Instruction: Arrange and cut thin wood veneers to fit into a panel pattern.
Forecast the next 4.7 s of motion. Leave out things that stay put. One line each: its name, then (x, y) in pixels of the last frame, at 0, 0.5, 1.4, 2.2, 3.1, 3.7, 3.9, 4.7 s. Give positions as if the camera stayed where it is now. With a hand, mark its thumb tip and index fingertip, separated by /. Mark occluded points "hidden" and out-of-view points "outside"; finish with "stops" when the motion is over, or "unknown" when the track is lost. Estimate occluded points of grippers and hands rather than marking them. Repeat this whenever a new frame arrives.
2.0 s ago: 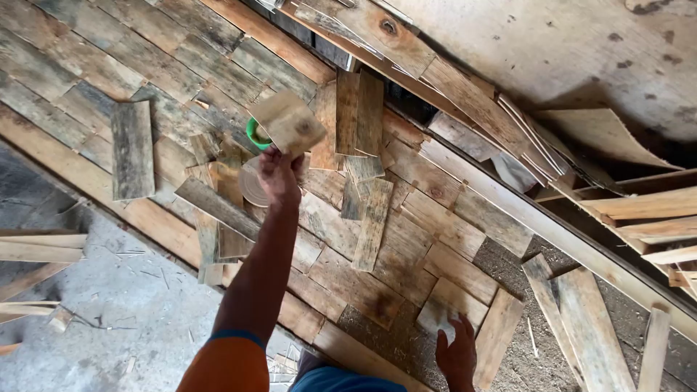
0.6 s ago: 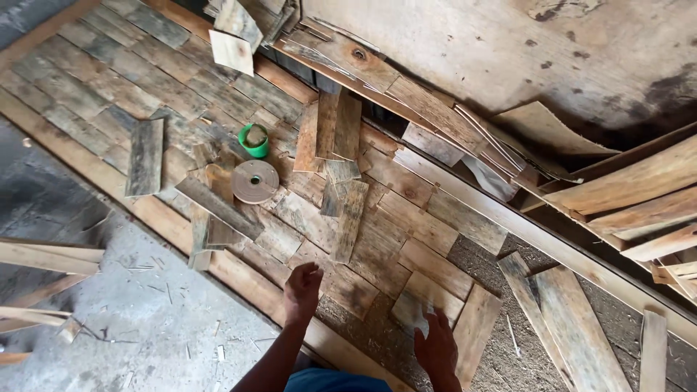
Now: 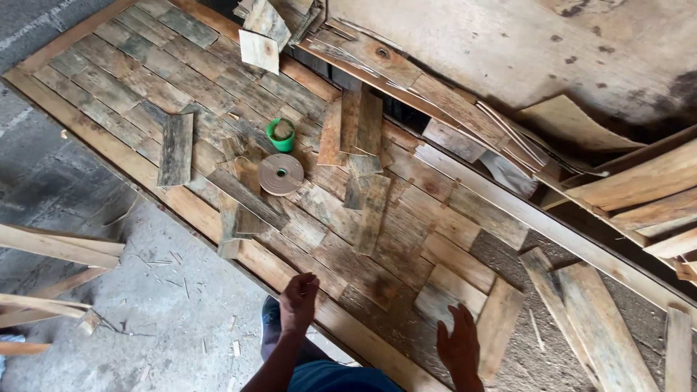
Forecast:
square veneer sheet with a knot: (259, 51) (259, 51) (259, 51) (305, 83) outside (299, 9) (299, 8) outside
stack of veneer sheets: (294, 10) (294, 10) (294, 10) (294, 10) (294, 10) (294, 10) (294, 10) outside
left hand: (316, 280)/(312, 276) (260, 268)/(261, 262) (224, 151)/(225, 149) (265, 37)/(261, 15) (270, 45)/(269, 45) (276, 22)/(292, 41) (277, 26)/(292, 42) (285, 32)/(294, 42)
right hand: (441, 324)/(451, 307) (358, 313)/(373, 296) (296, 153)/(304, 131) (312, 94)/(328, 89) (325, 24)/(325, 21) (285, 53)/(300, 10) (288, 44)/(295, 2) (284, 4)/outside

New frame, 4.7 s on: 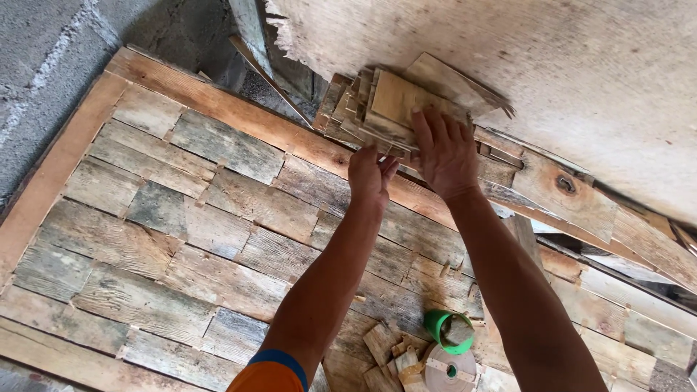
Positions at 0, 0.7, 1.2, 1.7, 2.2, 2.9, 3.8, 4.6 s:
square veneer sheet with a knot: (407, 105) (413, 94) (414, 92) (411, 87) (420, 79) (415, 115) (409, 104) (448, 63)
stack of veneer sheets: (409, 112) (415, 102) (416, 98) (409, 95) (414, 89) (417, 121) (409, 114) (441, 65)
brown square veneer sheet with a split edge: hidden hidden hidden hidden hidden (358, 133) (363, 143) (367, 152)
left hand: (374, 146)/(372, 144) (376, 131)/(366, 140) (378, 114)/(371, 130) (377, 128)/(361, 136) (380, 121)/(356, 131) (366, 137)/(363, 138) (318, 148)/(333, 148) (337, 128)/(333, 158)
right hand: (412, 144)/(419, 107) (427, 137)/(415, 100) (425, 137)/(417, 98) (425, 136)/(428, 101) (445, 127)/(449, 95) (420, 139)/(423, 124) (420, 138)/(413, 105) (491, 106)/(478, 70)

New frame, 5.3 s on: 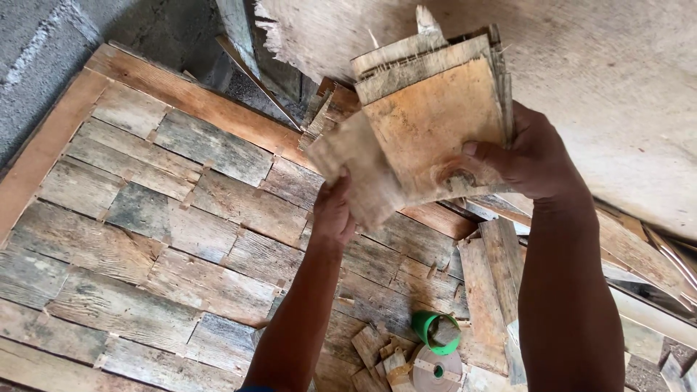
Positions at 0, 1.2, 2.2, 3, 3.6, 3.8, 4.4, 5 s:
square veneer sheet with a knot: (438, 131) (387, 125) (392, 129) stops
stack of veneer sheets: (433, 111) (389, 129) (396, 156) stops
brown square veneer sheet with a split edge: (357, 172) (293, 182) (390, 286) (419, 370) outside outside outside outside
left hand: (346, 171)/(356, 168) (242, 221)/(264, 208) (349, 273)/(348, 261) (350, 363)/(348, 347) outside/(392, 390) outside/(411, 391) outside outside
right hand: (469, 149)/(466, 124) (362, 174)/(391, 125) (410, 308)/(403, 300) outside outside outside outside outside

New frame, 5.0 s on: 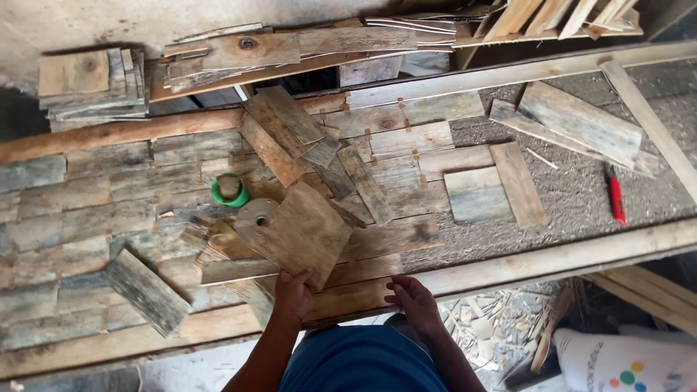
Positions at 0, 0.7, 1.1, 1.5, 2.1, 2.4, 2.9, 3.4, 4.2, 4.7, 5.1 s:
brown square veneer sheet with a split edge: (304, 234) (317, 242) (278, 180) (240, 133) (243, 149) (251, 145) stops
square veneer sheet with blue-gray stain: (477, 195) (477, 195) (477, 195) (477, 195) (477, 195) (477, 195) (477, 195) (477, 195) (488, 187) (471, 177) (473, 178)
tan rectangular veneer strip: (518, 184) (518, 184) (518, 184) (518, 184) (518, 184) (518, 184) (518, 184) (523, 164) (598, 172) (530, 173) (495, 172)
left hand: (312, 269)/(304, 258) (319, 275)/(309, 265) (277, 211)/(273, 210) (235, 160)/(238, 158) (265, 173)/(262, 176) (294, 214)/(286, 215) (354, 257)/(346, 257) (435, 215)/(422, 210) (429, 189)/(432, 181) (440, 208)/(436, 206) (440, 209)/(437, 206)
right hand: (398, 288)/(394, 279) (476, 246)/(469, 242) (437, 252)/(430, 248) (447, 260)/(442, 256) (444, 270)/(440, 264) (438, 271)/(434, 266) (466, 235)/(466, 226) (485, 215)/(506, 181) (538, 227)/(586, 200) (519, 205)/(513, 198) (483, 198)/(482, 193)

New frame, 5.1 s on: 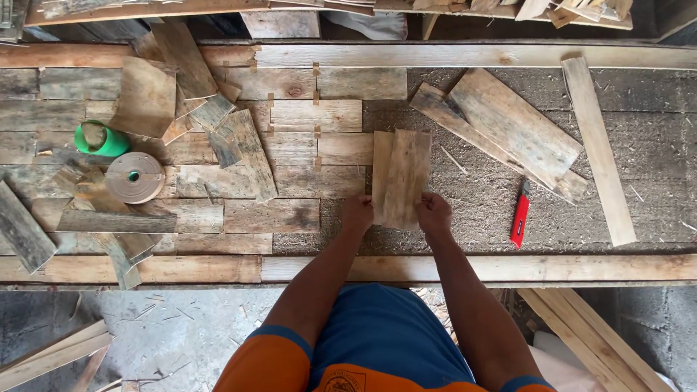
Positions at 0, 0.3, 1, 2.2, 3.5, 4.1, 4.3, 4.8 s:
tan rectangular veneer strip: (406, 179) (409, 172) (485, 191) (392, 181) stops
left hand: (372, 202)/(371, 199) (371, 205)/(368, 203) (373, 216)/(367, 210) (370, 215)/(367, 209) (368, 216)/(369, 199) (369, 212)/(372, 198) (367, 214)/(376, 201) (369, 208)/(376, 200)
right hand: (416, 201)/(419, 195) (420, 196)/(421, 190) (488, 209)/(488, 210) (404, 199)/(408, 196) (401, 200)/(408, 198) (401, 200)/(407, 199) (400, 199)/(408, 198) (410, 202)/(412, 199)

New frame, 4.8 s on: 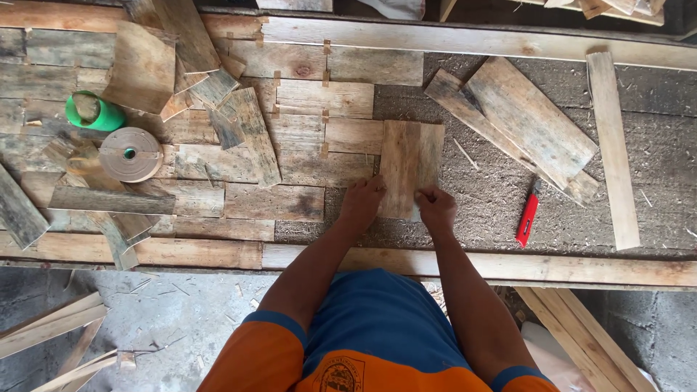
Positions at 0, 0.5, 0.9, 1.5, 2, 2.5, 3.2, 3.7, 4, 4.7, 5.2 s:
red utility knife: (528, 216) (528, 216) (528, 216) (528, 216) (528, 216) (528, 216) (528, 209) (491, 200) (433, 168) (419, 148) (419, 148)
left hand: (376, 199)/(383, 192) (384, 184)/(383, 185) (399, 139)/(407, 123) (394, 136)/(409, 114) (400, 164)/(400, 156) (397, 203)/(407, 174) (394, 196)/(407, 173) (396, 192)/(405, 174) (393, 195)/(406, 171) (395, 208)/(406, 167) (395, 205)/(403, 169)
right hand: (417, 195)/(419, 191) (413, 198)/(410, 193) (408, 219)/(411, 191) (410, 202)/(412, 189) (411, 204)/(412, 190) (410, 209)/(411, 194) (511, 210)/(541, 203) (484, 202)/(494, 202) (431, 171)/(434, 168) (413, 163)/(428, 136) (415, 162)/(427, 135)

